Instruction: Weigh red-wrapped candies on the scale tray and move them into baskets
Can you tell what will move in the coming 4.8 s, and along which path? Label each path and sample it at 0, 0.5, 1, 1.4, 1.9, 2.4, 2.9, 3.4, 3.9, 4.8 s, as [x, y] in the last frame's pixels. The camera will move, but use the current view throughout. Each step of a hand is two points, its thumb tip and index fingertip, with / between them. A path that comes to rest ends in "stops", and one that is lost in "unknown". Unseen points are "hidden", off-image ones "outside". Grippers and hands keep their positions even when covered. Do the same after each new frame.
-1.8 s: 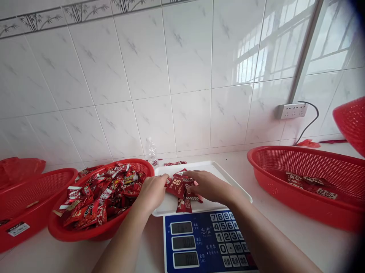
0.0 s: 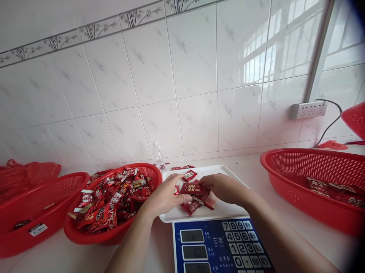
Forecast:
bunch of red candy packets: [195, 195] [197, 195] [199, 197] [196, 198] [200, 196] [193, 193] [196, 196] [194, 194] [199, 177] [111, 191]
left hand: [191, 196]/[188, 174] [204, 211]/[192, 175] [201, 215]/[191, 175] [204, 217]/[195, 181] [198, 208]/[195, 187] [177, 180]/[186, 181] [165, 171]/[169, 171] [176, 183]/[174, 173] [179, 185]/[179, 173] [104, 179]/[110, 178]
right hand: [211, 187]/[199, 191] [198, 183]/[193, 181] [200, 205]/[187, 186] [201, 202]/[191, 195] [202, 198]/[194, 195] [194, 197]/[186, 180] [201, 207]/[188, 194] [194, 196]/[189, 182] [197, 176]/[195, 174] [195, 169]/[189, 159]

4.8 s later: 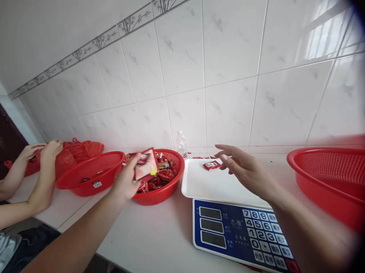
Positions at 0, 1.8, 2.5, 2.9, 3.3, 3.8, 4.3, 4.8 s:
handful of red-wrapped candies: hidden hidden hidden hidden [167, 155] [206, 149] [227, 172] [211, 175]
red candy packet with gold print: hidden hidden hidden hidden hidden [198, 160] [225, 174] [225, 169]
right hand: [220, 154]/[214, 147] [220, 160]/[214, 153] [218, 162]/[211, 157] [218, 167]/[210, 160] [220, 166]/[212, 159] [225, 166]/[217, 158] [228, 177]/[222, 172] [230, 160]/[227, 169]

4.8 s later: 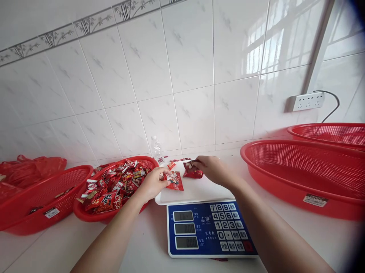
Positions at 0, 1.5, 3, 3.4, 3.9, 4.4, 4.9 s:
bunch of dark red candy packets: hidden [129, 149] [168, 161] [193, 184] [225, 179] [227, 182] [195, 200]
left hand: [169, 182]/[172, 176] [133, 154]/[132, 147] [167, 158]/[169, 153] [194, 170]/[197, 162] [182, 158]/[181, 158] unknown
right hand: [196, 162]/[195, 170] [155, 169]/[154, 165] [191, 179]/[190, 167] [189, 198]/[190, 161] [219, 171]/[221, 166] [221, 171]/[218, 167] [189, 205]/[184, 184]

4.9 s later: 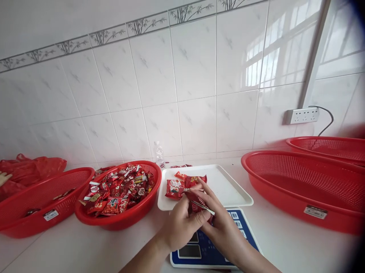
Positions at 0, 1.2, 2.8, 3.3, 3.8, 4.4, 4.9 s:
handful of red-wrapped candies: [176, 188] [176, 188] [173, 187] [170, 186] [170, 186] [169, 180] [198, 176]
bunch of dark red candy packets: [200, 206] [157, 189] [155, 192] stops
left hand: [211, 211]/[211, 195] [151, 178]/[152, 174] [147, 178]/[150, 177] [146, 178]/[150, 177] [145, 179]/[149, 177] [145, 178]/[150, 177] [147, 180]/[153, 178]
right hand: [194, 211]/[189, 190] [196, 176]/[191, 178] [177, 201]/[175, 179] [208, 159]/[206, 155] [244, 162]/[248, 161] [167, 185]/[169, 176] [202, 175]/[199, 168]

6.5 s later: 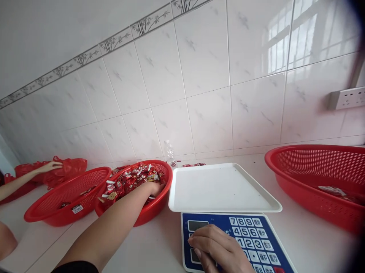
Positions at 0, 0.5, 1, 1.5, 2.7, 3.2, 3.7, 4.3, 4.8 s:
few red-wrapped candies: hidden [160, 180] [183, 179] [194, 187] stops
small red-wrapped candy: hidden hidden hidden hidden hidden hidden [169, 162] [205, 184] [199, 185]
left hand: [167, 197]/[168, 188] [163, 185]/[162, 183] [181, 165]/[179, 165] [200, 176]/[194, 170] [172, 189]/[169, 192] [167, 187]/[166, 184] [174, 169]/[174, 163] [216, 189]/[210, 187] [164, 189]/[162, 187]
right hand: [198, 248]/[185, 246] [196, 252]/[183, 253] stops

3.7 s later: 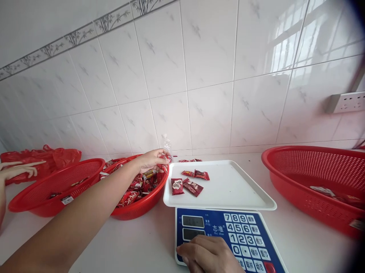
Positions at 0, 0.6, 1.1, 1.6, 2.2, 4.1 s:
small red-wrapped candy: [166, 157] [202, 180] [196, 181] [196, 181] [196, 181] hidden
small red-wrapped candy: hidden hidden hidden [156, 174] [170, 172] hidden
left hand: [171, 164]/[171, 158] [212, 186]/[206, 184] [159, 184]/[158, 181] [156, 189]/[158, 186] [172, 168]/[172, 163] [161, 187]/[159, 182]

